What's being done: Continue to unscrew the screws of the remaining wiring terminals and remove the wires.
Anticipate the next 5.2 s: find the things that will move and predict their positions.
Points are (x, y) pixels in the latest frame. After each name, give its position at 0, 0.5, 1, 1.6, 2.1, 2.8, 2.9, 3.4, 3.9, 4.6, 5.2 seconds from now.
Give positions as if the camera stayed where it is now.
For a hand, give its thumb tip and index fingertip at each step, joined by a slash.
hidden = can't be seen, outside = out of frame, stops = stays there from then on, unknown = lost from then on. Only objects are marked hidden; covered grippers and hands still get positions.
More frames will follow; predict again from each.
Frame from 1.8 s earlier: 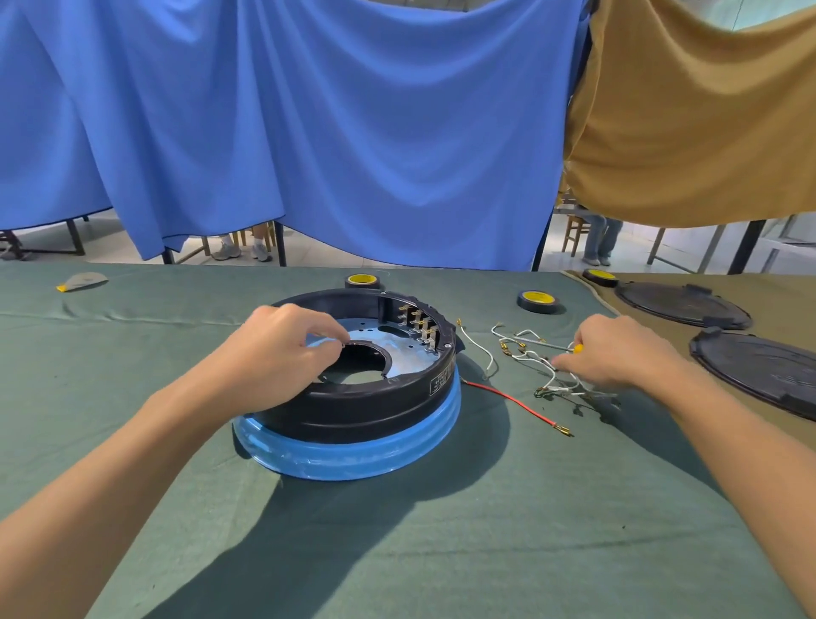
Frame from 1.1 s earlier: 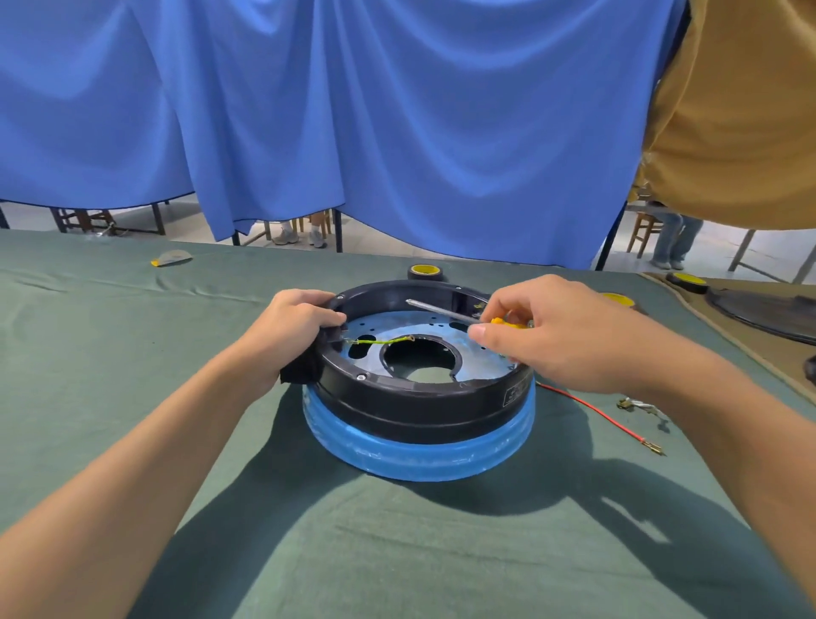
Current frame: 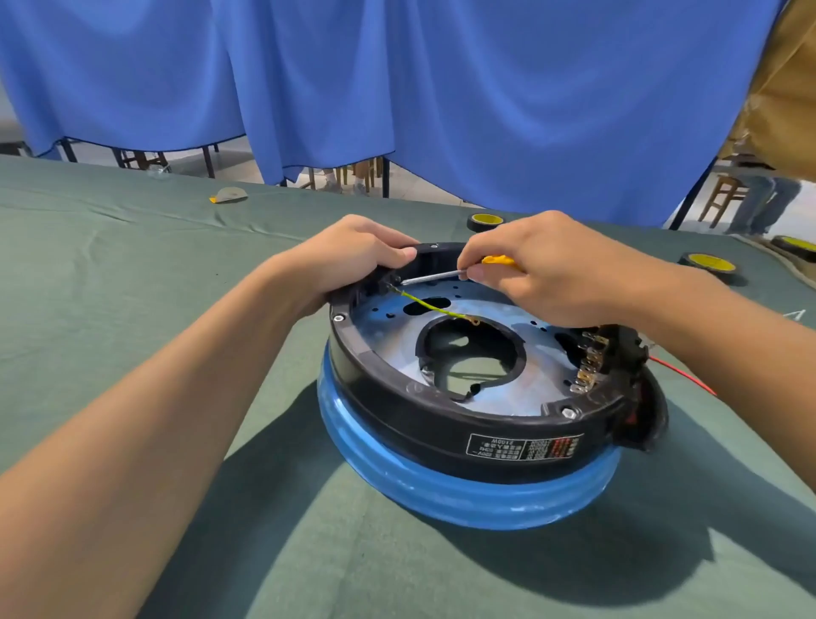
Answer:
round black and blue cooker base: (474, 380) (485, 384) (484, 376) (486, 375) (487, 373) (494, 359) (494, 359) (494, 360) (490, 359) (490, 346) (465, 353)
yellow-handled screwdriver: (485, 263) (476, 272) (464, 271) (470, 257) (456, 278) (489, 293) (487, 294) (483, 297) (439, 300) (448, 299) (435, 304)
left hand: (414, 258)/(430, 255) (416, 258)/(432, 251) (419, 258)/(433, 253) (418, 259)/(433, 253) (417, 256)/(430, 248) (417, 254)/(421, 251) (417, 252)/(419, 251) (415, 251)/(413, 250) (416, 253)/(419, 252) (401, 245)/(391, 237) (394, 242)/(391, 242)
right hand: (462, 267)/(452, 276) (455, 272)/(445, 280) (449, 276)/(435, 286) (459, 250)/(443, 259) (465, 268)/(451, 277) (437, 284)/(457, 305) (438, 283)/(457, 306) (430, 287)/(461, 316) (441, 283)/(492, 330) (464, 286)/(473, 294) (439, 291)/(484, 303)

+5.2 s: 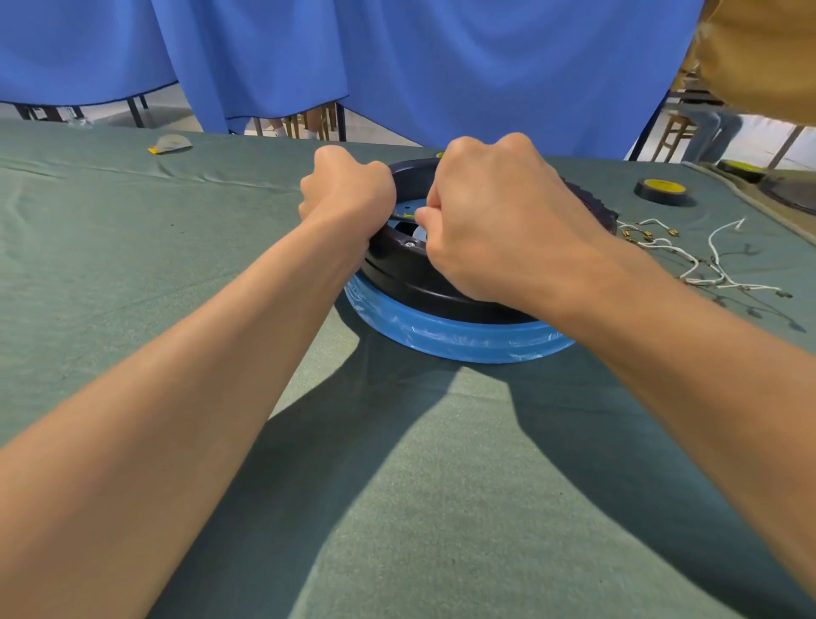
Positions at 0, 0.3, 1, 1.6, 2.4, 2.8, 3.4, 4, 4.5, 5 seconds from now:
round black and blue cooker base: (440, 283) (442, 280) (458, 271) (450, 274) (497, 258) (521, 249) (438, 268) (435, 268) (404, 259) (436, 265)
yellow-handled screwdriver: (411, 219) (412, 218) (425, 224) (417, 219) hidden hidden (458, 217) (448, 224) (436, 220) (422, 216)
right hand: (413, 209)/(459, 210) (419, 212)/(462, 212) (434, 206)/(478, 210) (432, 212)/(469, 213) (390, 213)/(373, 191) (378, 215)/(361, 199) (448, 216)/(475, 236) (434, 215)/(434, 223) (408, 216)/(429, 217) (434, 223)/(470, 236)

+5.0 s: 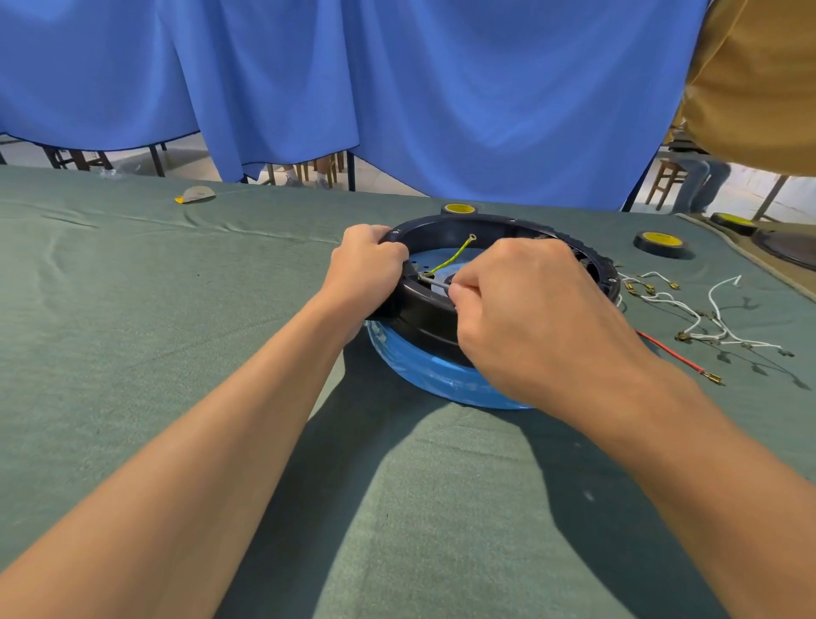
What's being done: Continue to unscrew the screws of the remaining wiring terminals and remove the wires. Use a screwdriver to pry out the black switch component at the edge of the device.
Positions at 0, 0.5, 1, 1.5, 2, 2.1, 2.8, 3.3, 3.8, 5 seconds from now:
round black and blue cooker base: (449, 316) (434, 309) (480, 312) (491, 310) (485, 311) (488, 310) (542, 320) (551, 318) (540, 318) (468, 283)
yellow-handled screwdriver: (444, 285) (433, 283) (486, 245) (519, 237) (480, 250) (483, 233) (800, 237) (733, 305) (705, 341) (588, 259)
yellow-green wire: (451, 258) (451, 258) (451, 258) (451, 258) (510, 294) (507, 280) (763, 264) (710, 312) (685, 331) hidden
left hand: (395, 251)/(413, 250) (395, 259)/(411, 263) (394, 258)/(415, 257) (393, 256)/(420, 249) (393, 255)/(419, 248) (396, 254)/(420, 247) (553, 260)/(545, 283) (552, 273)/(540, 298) (546, 271)/(537, 300) (371, 217)/(337, 229)
right hand: (454, 289)/(490, 306) (434, 283)/(463, 301) (499, 235)/(526, 284) (496, 262)/(516, 259) (477, 262)/(478, 263) (483, 247)/(483, 249) (750, 250)/(749, 262) (710, 301)/(713, 306) (690, 339)/(690, 342) (532, 261)/(573, 278)

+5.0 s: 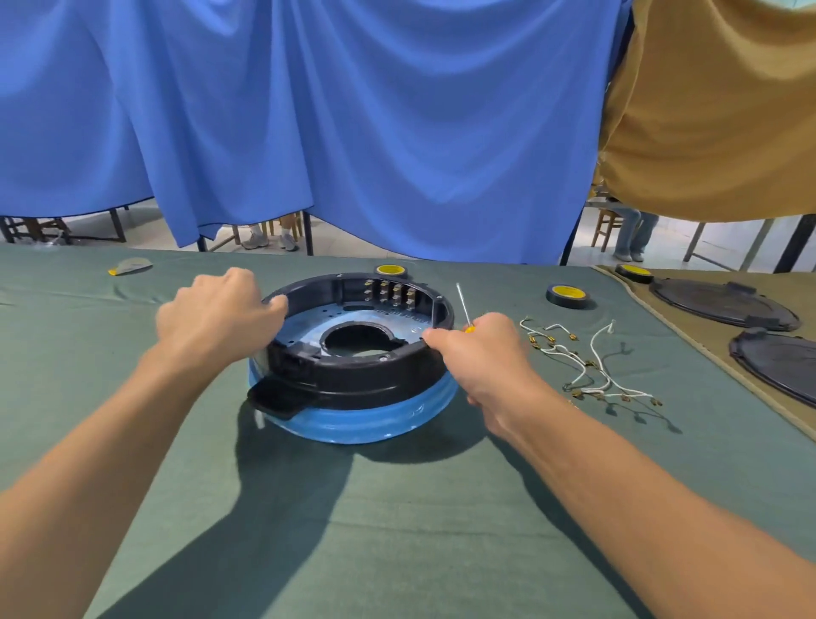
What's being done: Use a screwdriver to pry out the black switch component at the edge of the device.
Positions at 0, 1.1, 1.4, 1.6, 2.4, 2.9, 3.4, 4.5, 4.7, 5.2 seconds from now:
round black and blue cooker base: (354, 357) (372, 358) (373, 359) (374, 359) (380, 377) stops
yellow-handled screwdriver: (469, 327) (473, 427) (463, 410) (461, 405) (494, 402) (478, 421) (448, 401) (535, 359) (544, 351) (536, 385)
black power socket: hidden (402, 359) (402, 359) (402, 359) (412, 355) (413, 355) (413, 326) (490, 364) (494, 366) (503, 393)
left hand: (280, 293)/(250, 305) (340, 319)/(345, 338) (348, 330)/(353, 347) (352, 331)/(357, 348) (417, 340)/(429, 330) (417, 343)/(421, 318) (413, 318)/(431, 326) (472, 360)/(483, 317) (467, 333)/(477, 306) (411, 356)/(401, 351)
right hand: (423, 329)/(456, 345) (455, 430)/(461, 443) (443, 406)/(448, 428) (445, 404)/(450, 424) (475, 400)/(480, 416) (466, 419)/(481, 444) (427, 393)/(437, 421) (482, 362)/(482, 352) (498, 357)/(506, 365) (514, 388)/(513, 392)

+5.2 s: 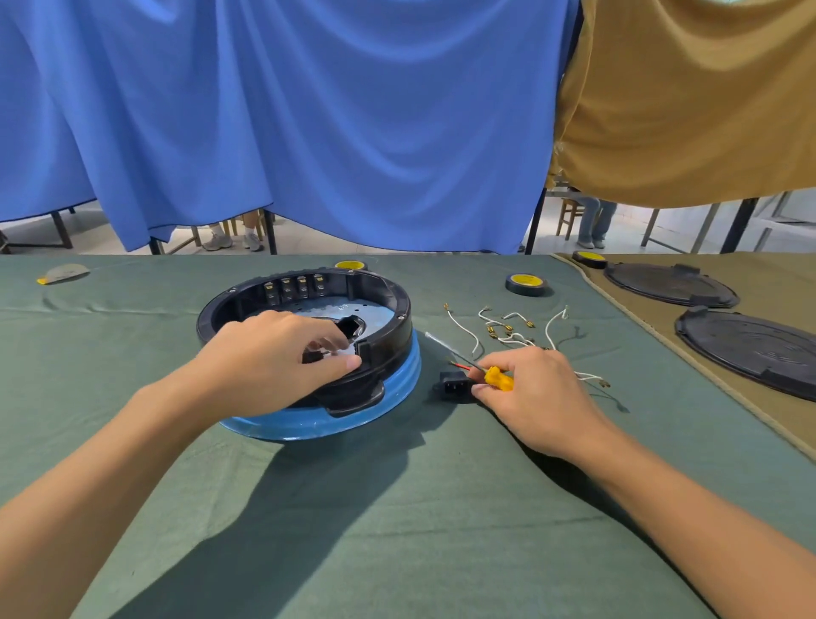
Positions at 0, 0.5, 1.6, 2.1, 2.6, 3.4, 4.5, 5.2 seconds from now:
round black and blue cooker base: (338, 347) (338, 347) (285, 370) (295, 401) (287, 397) (271, 386) (304, 394) (310, 393)
yellow-handled screwdriver: (491, 375) (509, 367) (399, 316) (416, 317) (402, 305) (382, 327) (282, 356) (287, 351)
left hand: (361, 353)/(353, 349) (356, 354)/(348, 348) (298, 327)/(313, 309) (226, 329)/(250, 307) (214, 315)/(212, 299) (165, 320)/(208, 283) (198, 345)/(196, 304) (198, 333)/(217, 298)
right hand: (470, 380)/(469, 383) (499, 370)/(518, 386) (381, 327)/(411, 339) (373, 326)/(436, 340) (361, 307)/(410, 333) (318, 334)/(367, 350) (245, 380)/(257, 374) (250, 352)/(291, 374)

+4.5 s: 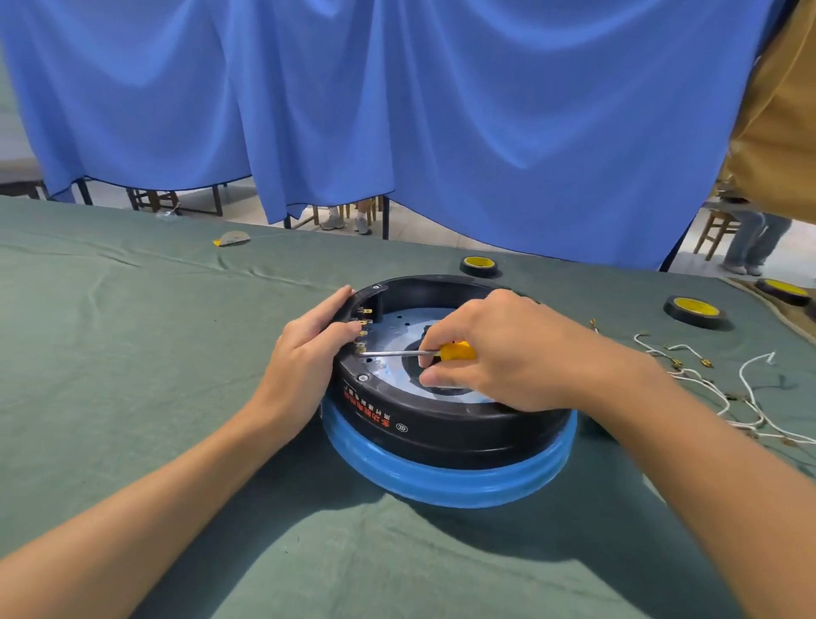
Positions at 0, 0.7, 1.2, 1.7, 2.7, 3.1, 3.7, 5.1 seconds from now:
round black and blue cooker base: (446, 393) (452, 393) (456, 392) (452, 390) (429, 346) (431, 343) (420, 347) (418, 352)
yellow-handled screwdriver: (442, 352) (448, 349) (448, 348) (442, 344) (552, 275) (435, 396) (469, 294) (484, 310)
left hand: (357, 325)/(354, 283) (357, 313)/(371, 281) (363, 321)/(373, 283) (356, 320)/(375, 284) (335, 298)/(377, 306) (350, 310)/(382, 307) (346, 312)/(380, 303) (348, 314)/(376, 322)
right hand: (407, 371)/(414, 366) (418, 345)/(444, 372) (413, 346)/(439, 374) (407, 339)/(431, 370) (539, 275)/(550, 272) (421, 408)/(421, 396) (461, 287)/(439, 290) (475, 327)/(456, 302)

